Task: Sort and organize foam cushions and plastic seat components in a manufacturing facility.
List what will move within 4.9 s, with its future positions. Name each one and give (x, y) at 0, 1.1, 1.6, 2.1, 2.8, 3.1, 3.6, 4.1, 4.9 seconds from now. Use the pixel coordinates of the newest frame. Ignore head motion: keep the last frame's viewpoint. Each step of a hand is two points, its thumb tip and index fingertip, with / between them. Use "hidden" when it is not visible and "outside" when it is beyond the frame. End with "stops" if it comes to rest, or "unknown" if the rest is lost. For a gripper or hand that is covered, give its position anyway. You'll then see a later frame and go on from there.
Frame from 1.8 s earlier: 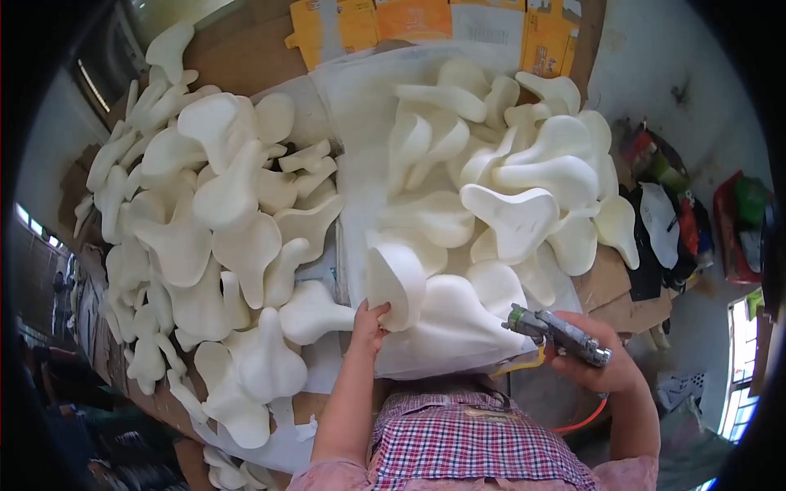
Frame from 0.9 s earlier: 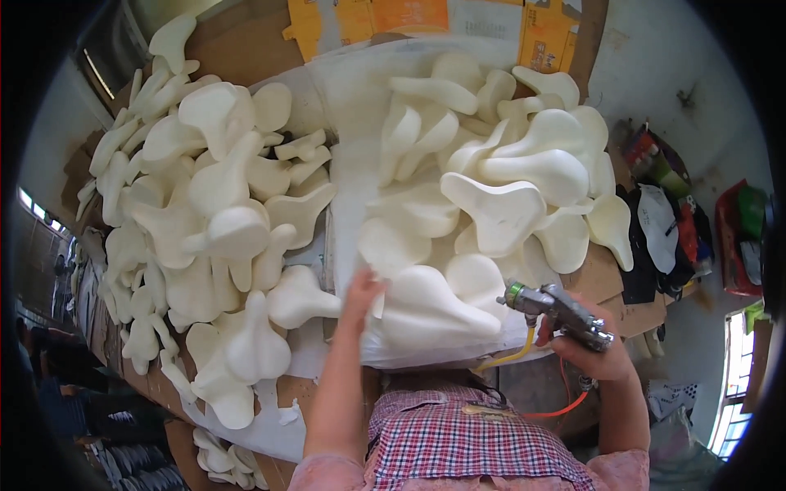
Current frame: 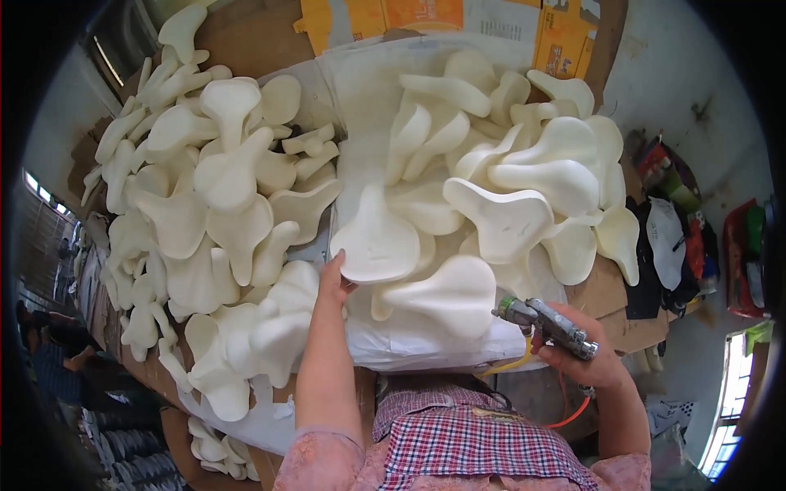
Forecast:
metal spray gun: (548, 325) (548, 312) (555, 314) (582, 298) (519, 290) (521, 281) (532, 285) (533, 299) (503, 293)
white foam saddle cushion: (448, 297) (430, 296) (414, 251) (406, 259) (189, 263) stops
white foam saddle cushion: (375, 242) (344, 201) (344, 201) (344, 201) (344, 189) (226, 226) (275, 247) (373, 240) (186, 328)
left hand: (344, 250)/(345, 253) (387, 303)/(384, 278) (402, 267)/(376, 239) (372, 283)/(367, 268) (329, 208)/(321, 213) (210, 271)/(187, 276) (251, 296)/(249, 293) (369, 261)/(349, 255) (193, 343)/(206, 345)
right hand: (543, 352)/(539, 307) (540, 339)/(536, 296) (551, 340)/(545, 299) (578, 332)/(572, 283) (514, 315)/(509, 279) (515, 309)/(509, 273) (531, 309)/(524, 274) (532, 325)/(526, 289) (500, 317)/(493, 281)

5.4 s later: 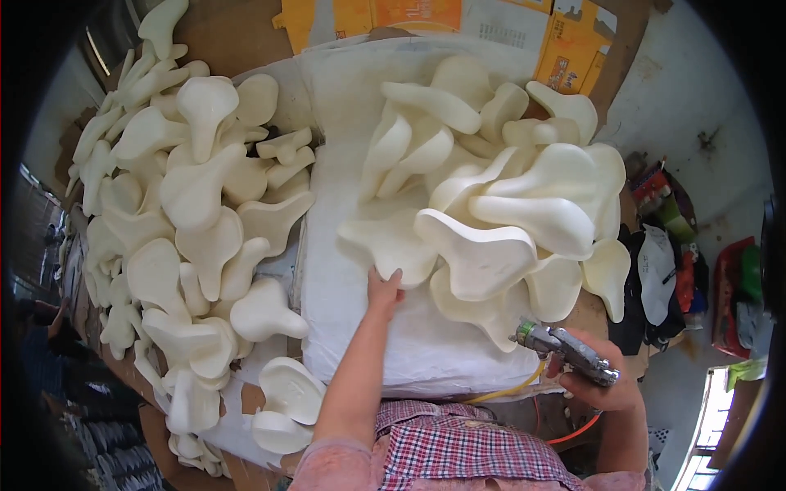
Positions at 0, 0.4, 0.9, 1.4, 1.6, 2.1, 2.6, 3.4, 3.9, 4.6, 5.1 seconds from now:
metal spray gun: (567, 351) (562, 343) (647, 349) (637, 374) (639, 365) (621, 350) (630, 368) (536, 369) (533, 358) (549, 359) (561, 350)
white foam saddle cushion: (393, 245) (361, 279) (165, 343) hidden hidden hidden hidden hidden hidden hidden hidden
white foam saddle cushion: (479, 255) (479, 255) (479, 255) (466, 265) (434, 283) (206, 351) stops
white foam saddle cushion: (540, 223) (540, 223) (540, 223) (540, 223) (540, 223) (540, 223) (516, 275) (331, 277) (299, 267) (231, 294) (231, 294)
white foam saddle cushion: (553, 176) (553, 176) (553, 176) (553, 176) (553, 176) (553, 176) (553, 176) (553, 176) (553, 176) (352, 323) (241, 274)
left hand: (401, 272)/(382, 263) (350, 313)/(332, 293) (305, 311)/(297, 298) (441, 281)/(430, 262) (408, 296)/(398, 280) (272, 317)/(266, 318) (504, 293)/(494, 290) (312, 306)/(298, 291) (278, 293)/(267, 280) (324, 347)/(309, 320) (241, 301)/(230, 293)
right hand: (560, 381)/(558, 336) (559, 375)/(551, 334) (643, 377)/(640, 328) (626, 397)/(629, 360) (630, 395)/(631, 355) (612, 376)/(613, 335) (628, 393)/(627, 354) (534, 396)/(525, 359) (530, 391)/(519, 353) (547, 392)/(536, 345) (554, 385)/(553, 336)

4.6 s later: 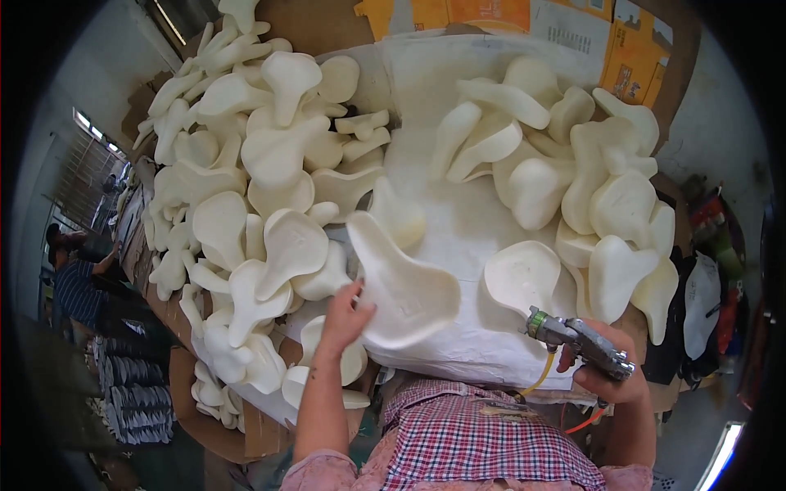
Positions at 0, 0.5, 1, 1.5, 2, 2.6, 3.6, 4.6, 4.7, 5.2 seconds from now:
metal spray gun: (581, 342) (593, 332) (583, 332) (582, 315) (627, 329) (648, 368) (554, 308) (430, 311) (436, 312) (391, 323)
white foam saddle cushion: (522, 280) (522, 280) (522, 280) (522, 280) (522, 280) (510, 252) (385, 238) hidden hidden hidden
white foam saddle cushion: (403, 291) (314, 220) hidden hidden hidden hidden hidden hidden hidden hidden
white foam saddle cushion: (395, 215) (395, 215) (386, 212) (408, 233) (344, 199) (379, 212) (379, 212) hidden hidden hidden
white foam saddle cushion: (301, 387) (301, 387) (301, 387) (301, 387) (301, 387) (301, 387) (301, 387) (290, 371) (277, 377) (222, 381)
left hand: (372, 308)/(363, 281) (301, 254)/(292, 246) (411, 239)/(396, 208) (390, 268)/(370, 253) (369, 249)/(369, 245) (454, 253)/(445, 234) (377, 252)/(366, 245) (299, 378)/(312, 369) (278, 379)/(287, 368) (214, 393)/(217, 376)
right hand: (574, 377)/(571, 325) (582, 368)/(587, 315) (571, 365)/(579, 318) (574, 346)/(576, 297) (618, 360)/(621, 314) (637, 394)/(646, 351) (548, 334)/(546, 302) (435, 335)/(427, 317) (438, 334)/(430, 315) (392, 342)/(387, 325)

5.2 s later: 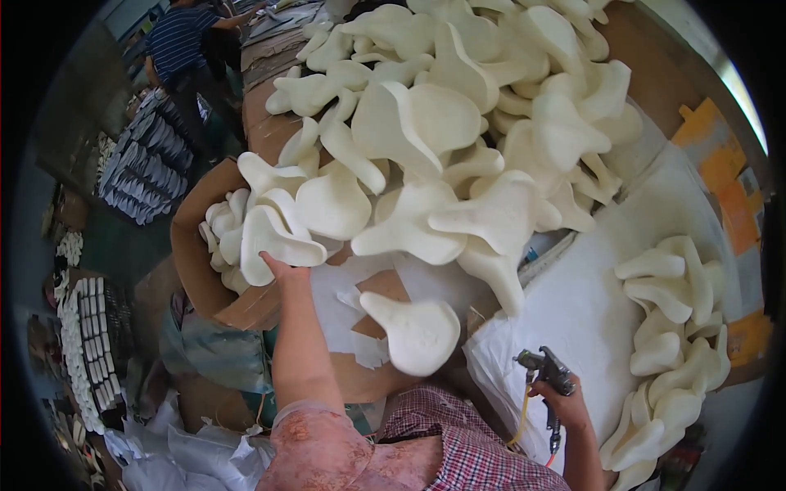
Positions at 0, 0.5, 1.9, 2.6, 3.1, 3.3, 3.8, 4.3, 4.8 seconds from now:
metal spray gun: (547, 369) (471, 330) (568, 390) hidden (677, 443) (674, 438) (683, 444) (680, 413) (668, 381)
white foam saddle cushion: (273, 242) (272, 176) hidden hidden hidden hidden hidden hidden hidden
white foam saddle cushion: (660, 296) (660, 296) (660, 296) (664, 301) (608, 309) (589, 301) (600, 219) hidden hidden
left hand: (258, 250)/(274, 234) (349, 330)/(356, 334) (223, 215)/(216, 222) (653, 279)/(637, 294) (580, 315)/(586, 283) (554, 306)/(563, 272) (565, 229)/(564, 209) (591, 169)/(577, 171) (595, 121)/(597, 133)
right hand: (536, 385)/(538, 366) (464, 343)/(470, 325) (555, 405)/(566, 385) unknown

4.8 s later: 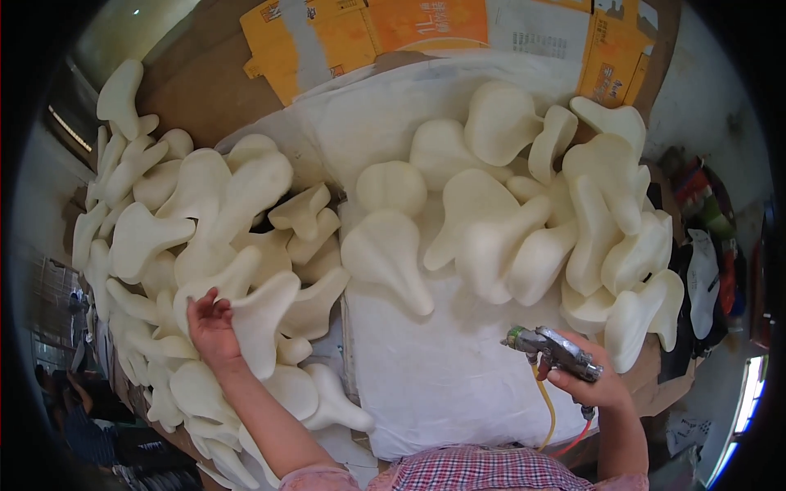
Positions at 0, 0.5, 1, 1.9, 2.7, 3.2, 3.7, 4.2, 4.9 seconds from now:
metal spray gun: (553, 351) (586, 359) (558, 435) (607, 477) (609, 352) (603, 363) (598, 421) (619, 422) (631, 373)
white foam saddle cushion: (387, 254) (400, 278) (368, 380) (459, 356) hidden hidden hidden hidden hidden
white foam saddle cushion: (391, 190) (391, 190) (391, 190) (391, 190) (382, 204) (393, 263) (395, 283) (411, 288) hidden
left hand: (198, 295)/(213, 290) (398, 241)/(376, 222) (361, 389)/(343, 371) (425, 379)/(417, 363) (373, 246)/(346, 230) (335, 249)/(316, 242) (403, 298)/(365, 285) (394, 314)/(376, 283) (443, 228)/(420, 215)
right hand: (550, 379)/(545, 339) (575, 389)/(577, 346) (551, 457)/(552, 423) outside/(599, 471) (601, 382)/(600, 339) (590, 395)/(592, 350) (587, 450)/(596, 408) (607, 447)/(616, 412) (621, 401)/(624, 362)

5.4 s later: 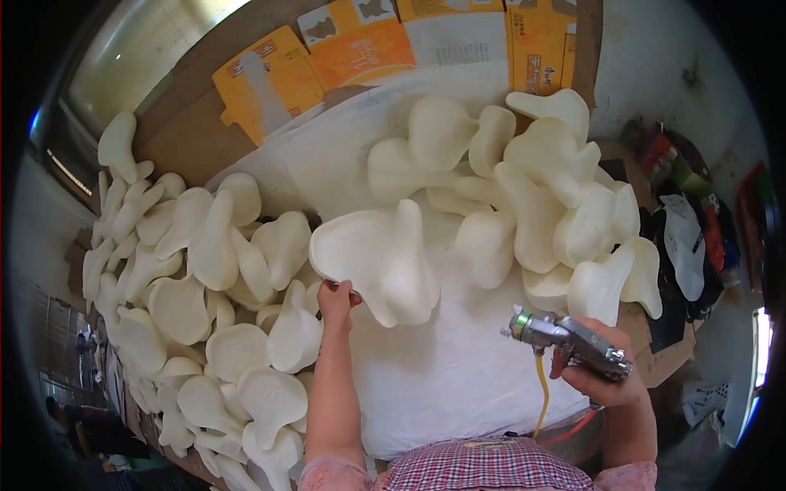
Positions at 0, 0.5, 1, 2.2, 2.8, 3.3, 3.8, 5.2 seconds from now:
metal spray gun: (571, 342) (585, 344) (576, 350) (601, 371) (571, 377) (577, 437) (612, 421) (626, 415)
white foam saddle cushion: (356, 252) (196, 260) hidden hidden hidden hidden hidden hidden
white foam saddle cushion: (409, 270) (377, 314) (501, 308) hidden hidden hidden hidden hidden
white foam saddle cushion: (485, 245) (485, 245) (485, 245) (485, 245) (435, 340) (423, 340) (138, 353) hidden
white foam saddle cushion: (598, 287) (598, 287) (598, 287) (598, 287) (598, 287) (598, 287) (598, 287) (477, 380)
left hand: (347, 284)/(342, 278) (271, 280)/(273, 272) (412, 290)/(397, 252) (381, 262)/(373, 253) (441, 351)/(428, 329) (403, 354)/(390, 342) (274, 359)/(276, 344) (446, 376)/(431, 370)
right hand: (564, 377)/(559, 330) (577, 383)/(574, 331) (566, 378)/(565, 336) (594, 400)/(593, 361) (564, 406)/(565, 365) (572, 457)/(574, 421) (600, 446)/(605, 409) (616, 440)/(617, 401)

